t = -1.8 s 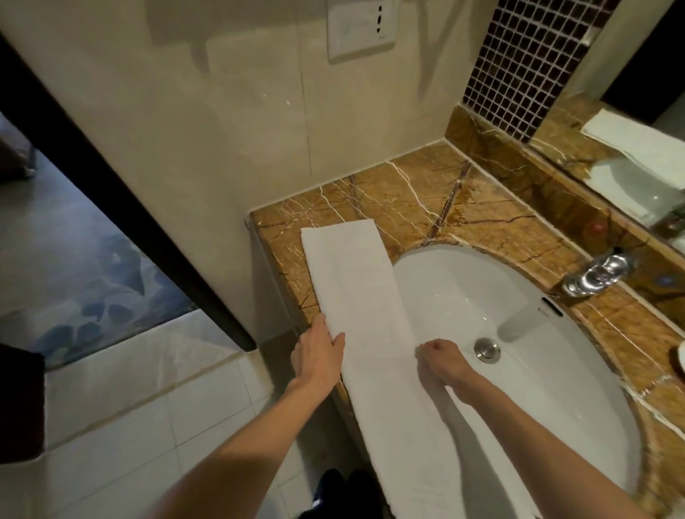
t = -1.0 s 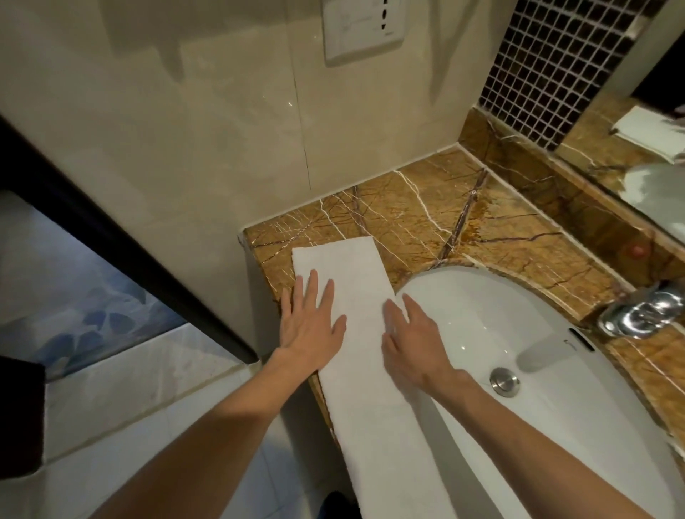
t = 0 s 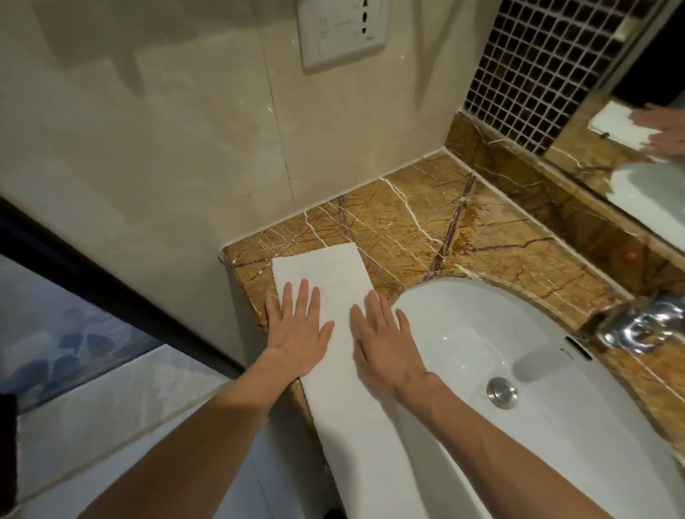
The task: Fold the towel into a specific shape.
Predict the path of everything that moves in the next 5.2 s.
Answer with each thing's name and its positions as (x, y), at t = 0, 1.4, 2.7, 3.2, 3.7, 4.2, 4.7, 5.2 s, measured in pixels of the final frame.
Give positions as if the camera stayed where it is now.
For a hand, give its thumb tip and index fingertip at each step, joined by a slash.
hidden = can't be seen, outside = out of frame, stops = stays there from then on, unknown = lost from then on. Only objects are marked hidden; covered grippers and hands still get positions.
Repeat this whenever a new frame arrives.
left hand: (330, 317)/(316, 284) outside outside outside outside outside outside outside
right hand: (359, 335)/(356, 301) outside outside outside outside outside outside outside

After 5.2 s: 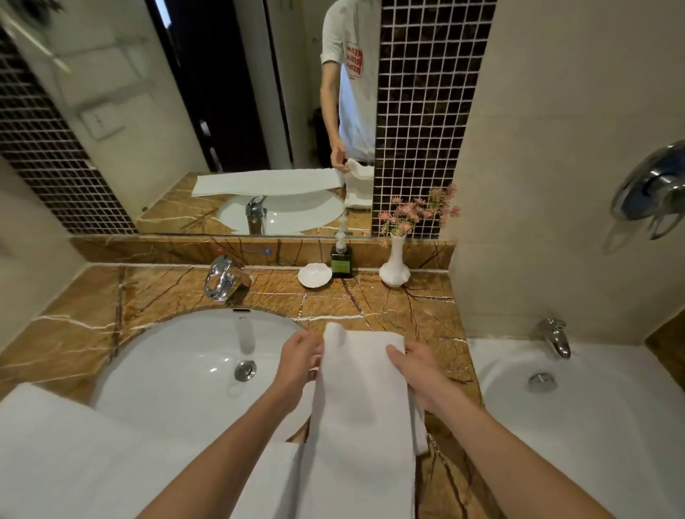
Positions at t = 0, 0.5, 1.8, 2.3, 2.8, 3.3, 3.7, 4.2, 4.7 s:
white hand towel: (360, 423) (347, 441) (341, 494) (345, 472) (347, 453) (341, 451) (301, 447) (86, 504) (11, 480)
left hand: (321, 343)/(323, 342) (296, 350)/(295, 354) (288, 394)/(290, 411) (275, 337)/(272, 356) (290, 329)/(284, 334) (274, 332)/(259, 324) (191, 343)/(170, 341) outside outside
right hand: (387, 347)/(386, 349) (365, 345)/(359, 331) (387, 394)/(393, 411) (387, 369)/(385, 362) (405, 346)/(394, 347) (385, 334)/(377, 348) (308, 298)/(300, 310) outside outside

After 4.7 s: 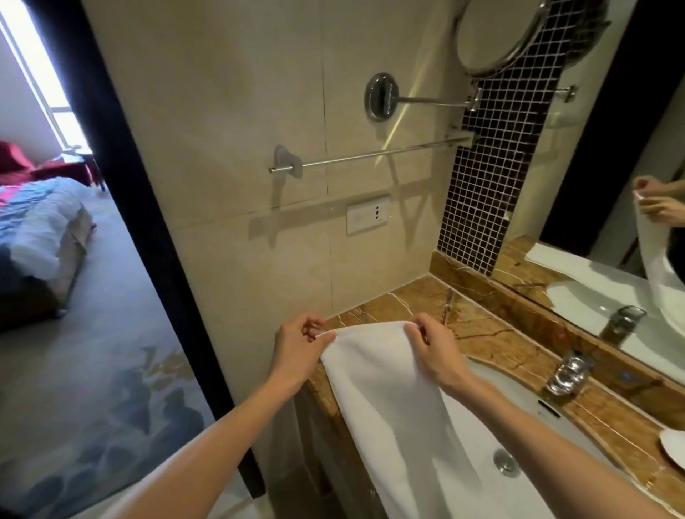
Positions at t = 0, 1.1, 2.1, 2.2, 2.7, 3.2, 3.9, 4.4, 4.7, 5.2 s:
white hand towel: (401, 423) (382, 418) (378, 418) (378, 419) (375, 418) (383, 423) (383, 423) (383, 423) (383, 423) (391, 426)
left hand: (333, 334)/(327, 327) (332, 337)/(328, 329) (326, 336)/(327, 333) (327, 336)/(327, 333) (329, 336)/(327, 335) (351, 352)/(341, 339) (361, 363)/(354, 345) (381, 402)/(369, 378) (399, 431)/(388, 412) (415, 435)/(399, 432)
right hand: (405, 323)/(406, 338) (375, 324)/(374, 329) (369, 321)/(371, 326) (369, 322)/(371, 326) (369, 324)/(370, 326) (356, 339)/(354, 325) (368, 363)/(367, 360) (431, 446)/(426, 419) (455, 480)/(452, 463) (459, 469)/(462, 473)

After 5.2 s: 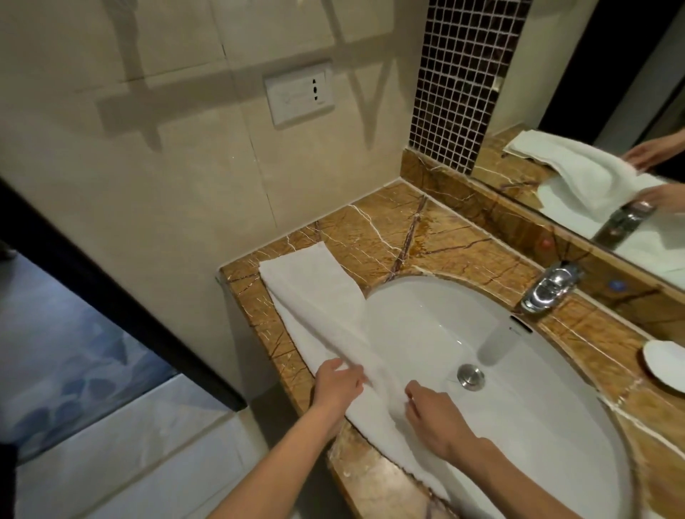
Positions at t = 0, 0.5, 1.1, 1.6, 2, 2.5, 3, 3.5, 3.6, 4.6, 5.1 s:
white hand towel: (353, 348) (361, 357) (357, 353) (363, 363) (363, 368) (359, 362) (361, 359) (362, 359) (365, 359) (367, 369) (378, 395)
left hand: (361, 368)/(347, 363) (376, 361)/(377, 360) (367, 360)/(373, 355) (370, 370)/(373, 365) (370, 402)/(368, 397) (408, 415)/(412, 423) (396, 410)/(404, 409) (407, 407)/(406, 420) (404, 406)/(403, 418) (380, 412)/(377, 410) (406, 506)/(399, 496)
right hand: (409, 399)/(412, 403) (410, 394)/(411, 392) (411, 407)/(438, 381) (464, 443)/(451, 439) (441, 476)/(427, 475) (441, 469)/(426, 458) (440, 460)/(441, 477) (442, 476)/(442, 463) (447, 475)/(446, 469) outside outside

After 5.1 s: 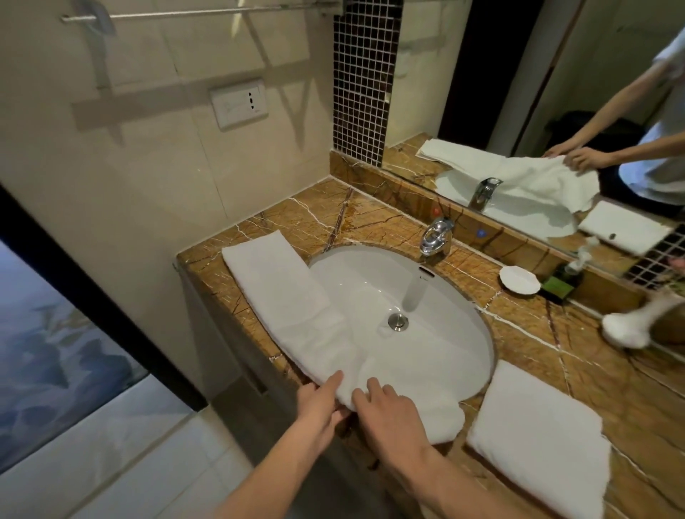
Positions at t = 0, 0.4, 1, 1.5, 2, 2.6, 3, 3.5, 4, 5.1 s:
white hand towel: (326, 342) (333, 361) (332, 369) (338, 369) (339, 374) (318, 351) (318, 338) (314, 334) (314, 333) (337, 361)
left hand: (344, 377)/(341, 379) (339, 399)/(344, 406) (351, 426)/(332, 429) (355, 441)/(343, 439) (317, 377)/(305, 378) (294, 346)/(299, 355) (303, 330)/(301, 326) (297, 331)/(296, 332) (287, 335)/(290, 341) (312, 374)/(315, 380)
right hand: (366, 422)/(365, 402) (357, 420)/(367, 412) (380, 374)/(390, 364) (394, 383)/(401, 366) (358, 364)/(365, 344) (340, 332)/(345, 332) (330, 320)/(337, 320) (338, 315)/(343, 316) (349, 310)/(352, 319) (364, 334)/(379, 344)

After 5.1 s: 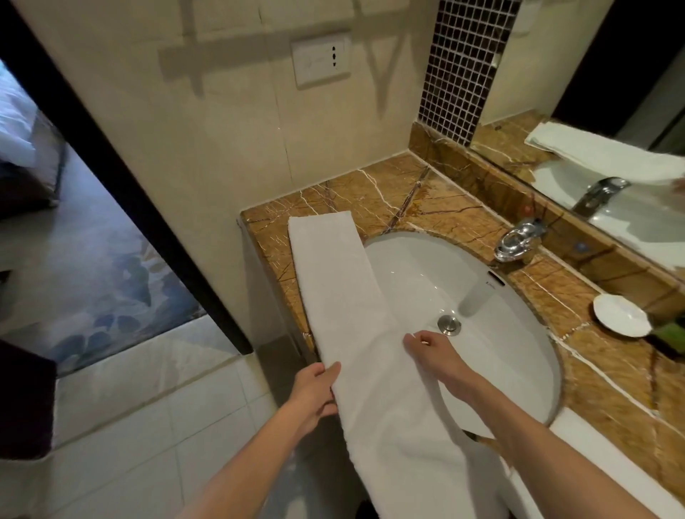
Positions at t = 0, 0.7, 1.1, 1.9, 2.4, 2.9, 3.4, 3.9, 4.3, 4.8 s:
white hand towel: (369, 358) (377, 373) (375, 376) (386, 395) (382, 390) (384, 392) (386, 392) (383, 396) (378, 389) (378, 389)
left hand: (341, 365)/(343, 370) (372, 441)/(377, 441) (393, 458)/(390, 455) outside/(404, 490) (391, 493)/(370, 477) (377, 501)/(380, 500) (410, 511)/(399, 496) outside/(387, 489) (436, 498)/(418, 434) (439, 497)/(431, 438)
right hand: (405, 337)/(419, 353) (442, 426)/(451, 441) (452, 447)/(447, 446) (477, 472)/(480, 475) (470, 482)/(498, 489) (480, 488)/(496, 498) (495, 498)/(482, 496) outside/(496, 492) (459, 501)/(454, 448) (447, 509)/(441, 448)

